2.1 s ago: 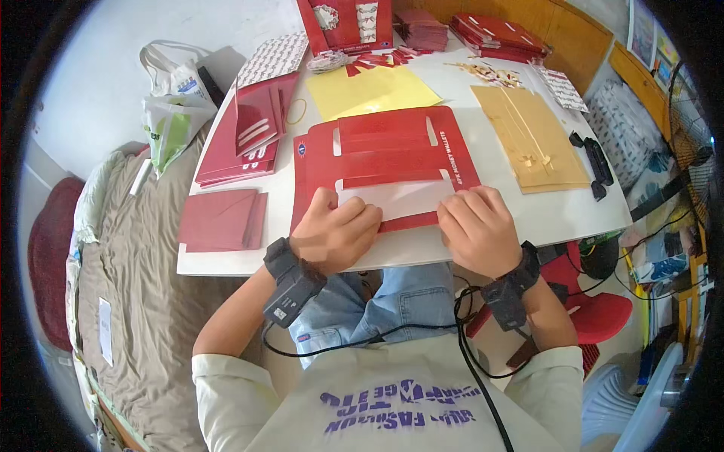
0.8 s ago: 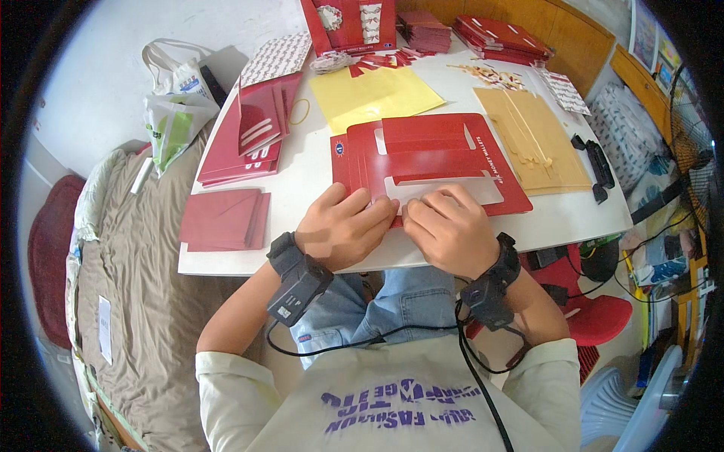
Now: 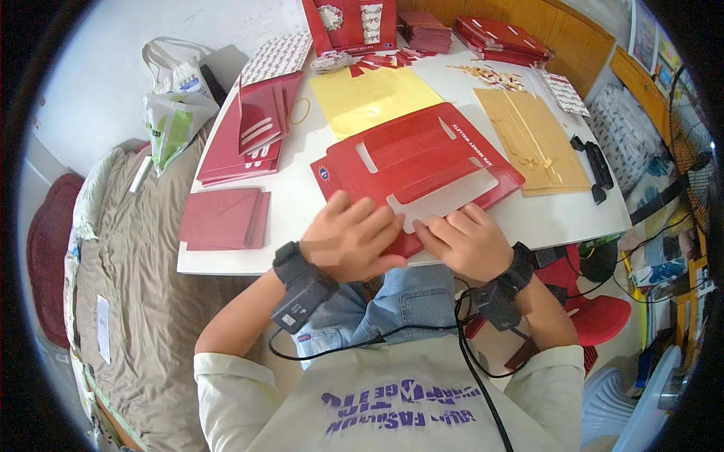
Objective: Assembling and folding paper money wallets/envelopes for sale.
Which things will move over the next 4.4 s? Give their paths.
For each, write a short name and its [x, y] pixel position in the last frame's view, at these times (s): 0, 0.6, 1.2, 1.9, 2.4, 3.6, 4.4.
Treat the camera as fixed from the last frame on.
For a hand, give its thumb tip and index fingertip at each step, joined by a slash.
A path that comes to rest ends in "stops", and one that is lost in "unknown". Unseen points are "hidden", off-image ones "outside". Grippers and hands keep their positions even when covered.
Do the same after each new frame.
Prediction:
red cardboard money wallet package: [416, 173] [405, 192] [406, 200] [376, 174] stops
left hand: [391, 255]/[396, 218] [318, 199]/[335, 177] [327, 218]/[340, 200] [373, 241]/[379, 224] [382, 237]/[388, 218] [382, 232]/[395, 203] [384, 229]/[397, 207]
right hand: [434, 243]/[429, 228] [480, 217]/[467, 196] [485, 217]/[469, 200] [448, 250]/[440, 224] [428, 246]/[407, 222] [433, 242]/[418, 223] [423, 230]/[422, 211]

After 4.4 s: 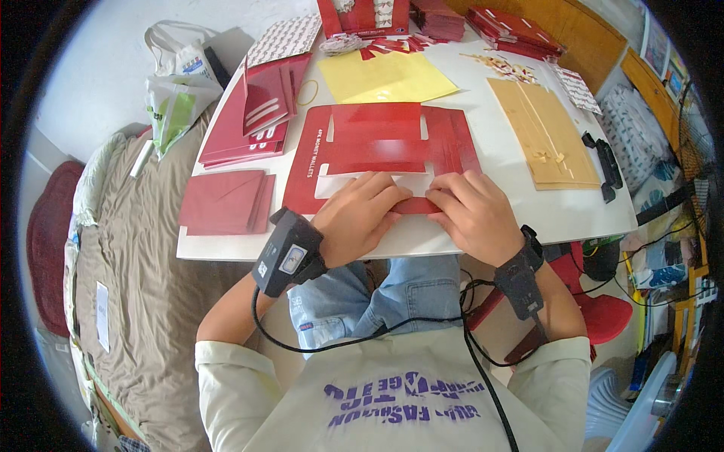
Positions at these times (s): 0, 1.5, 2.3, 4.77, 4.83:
red cardboard money wallet package: [382, 157] [381, 158] [378, 155] [421, 149] [419, 149]
left hand: [394, 217]/[409, 194] [397, 212]/[410, 194] [379, 218]/[394, 200] [366, 219]/[375, 204] [366, 219]/[375, 204]
right hand: [433, 219]/[434, 200] [431, 219]/[437, 217] [437, 218]/[437, 211] [402, 219]/[400, 209] [402, 218]/[399, 207]

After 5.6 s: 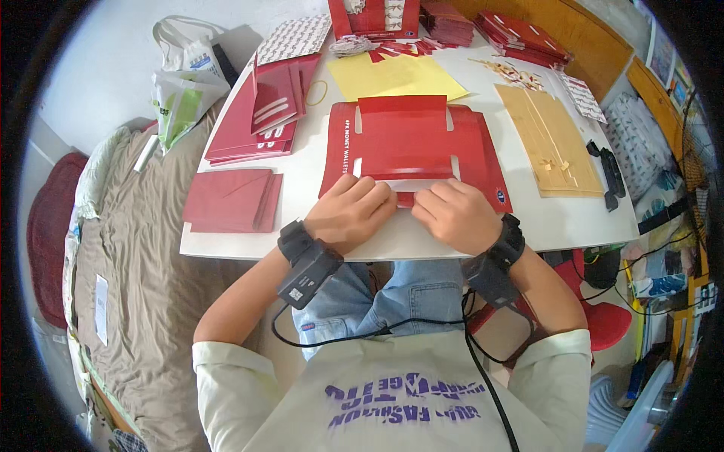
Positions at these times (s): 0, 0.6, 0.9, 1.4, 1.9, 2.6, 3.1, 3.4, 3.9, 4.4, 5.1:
red cardboard money wallet package: [412, 151] [401, 150] [395, 150] [383, 150] [379, 152] [396, 151] [415, 152] [416, 153] [427, 153] [420, 154] [398, 154]
left hand: [376, 215]/[387, 199] [376, 211]/[387, 195] [396, 213]/[407, 197] [398, 210]/[405, 197] [406, 219]/[413, 208] [371, 209]/[378, 200] [341, 212]/[354, 193] [348, 218]/[362, 203] [378, 219]/[387, 205] stops
right hand: [425, 218]/[426, 213] [443, 212]/[446, 206] [438, 213]/[440, 208] [451, 209]/[452, 202] [434, 212]/[437, 207] [438, 212]/[442, 208] [444, 211]/[450, 211] [443, 215]/[447, 213] [414, 219]/[415, 211] [438, 214]/[443, 210] [445, 213]/[446, 204]

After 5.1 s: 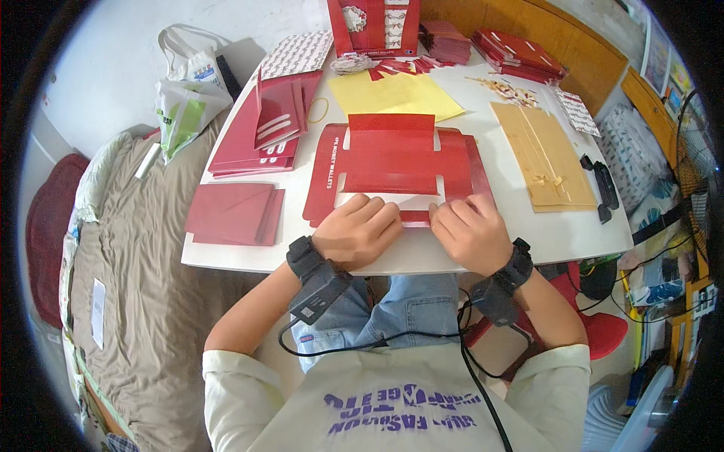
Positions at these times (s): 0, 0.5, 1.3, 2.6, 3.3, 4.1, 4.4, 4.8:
red cardboard money wallet package: [396, 173] [384, 174] [377, 183] [405, 180] [401, 179] stops
left hand: [382, 235]/[389, 222] [398, 235]/[404, 220] [379, 244]/[388, 228] [397, 263]/[408, 236] [402, 251]/[410, 235] [408, 251]/[415, 233] [414, 247]/[417, 230] [417, 246]/[421, 232]
right hand: [441, 230]/[442, 221] [431, 232]/[431, 219] [475, 195]/[462, 180] [442, 245]/[445, 238] [429, 247]/[431, 237] [429, 243]/[432, 230] [433, 243]/[436, 228] [443, 238]/[444, 227]

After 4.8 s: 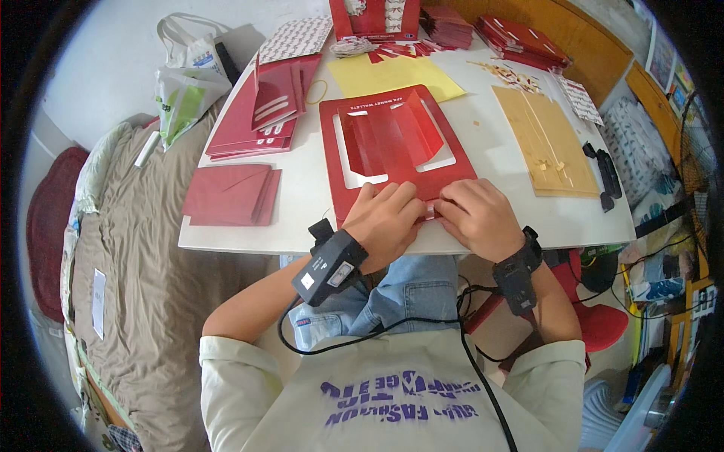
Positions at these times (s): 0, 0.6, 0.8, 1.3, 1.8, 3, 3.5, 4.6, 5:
left hand: [415, 228]/[419, 213] [414, 216]/[408, 201] [414, 215]/[409, 203] [409, 223]/[406, 204] [393, 227]/[396, 222] [409, 235]/[410, 234] [403, 229]/[411, 220] [398, 227]/[398, 217] [386, 238]/[388, 204]
right hand: [442, 219]/[443, 208] [441, 220]/[442, 212] [441, 219]/[440, 210] [445, 212]/[442, 203] [448, 212]/[444, 202] [440, 215]/[436, 205] [498, 102]/[504, 101] [494, 97]/[499, 94] [443, 187]/[445, 166]

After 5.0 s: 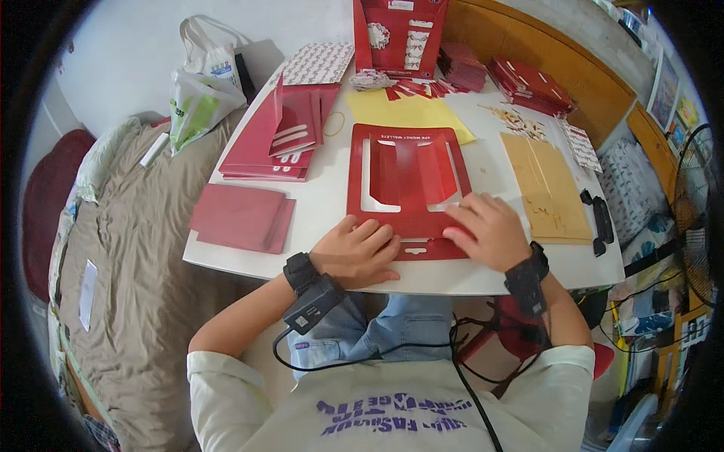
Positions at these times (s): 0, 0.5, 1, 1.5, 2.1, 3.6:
red cardboard money wallet package: [409, 190] [399, 220] [402, 222] [436, 251] [444, 220] [436, 218]
left hand: [390, 274]/[395, 243] [385, 327]/[410, 283] [358, 294]/[360, 254] [362, 320]/[378, 281] [391, 290]/[413, 260] [417, 293]/[434, 249]
right hand: [448, 231]/[452, 211] [457, 258]/[461, 244] [468, 250]/[461, 235] [465, 214]/[457, 200] [449, 285]/[451, 262] [453, 291]/[452, 259]

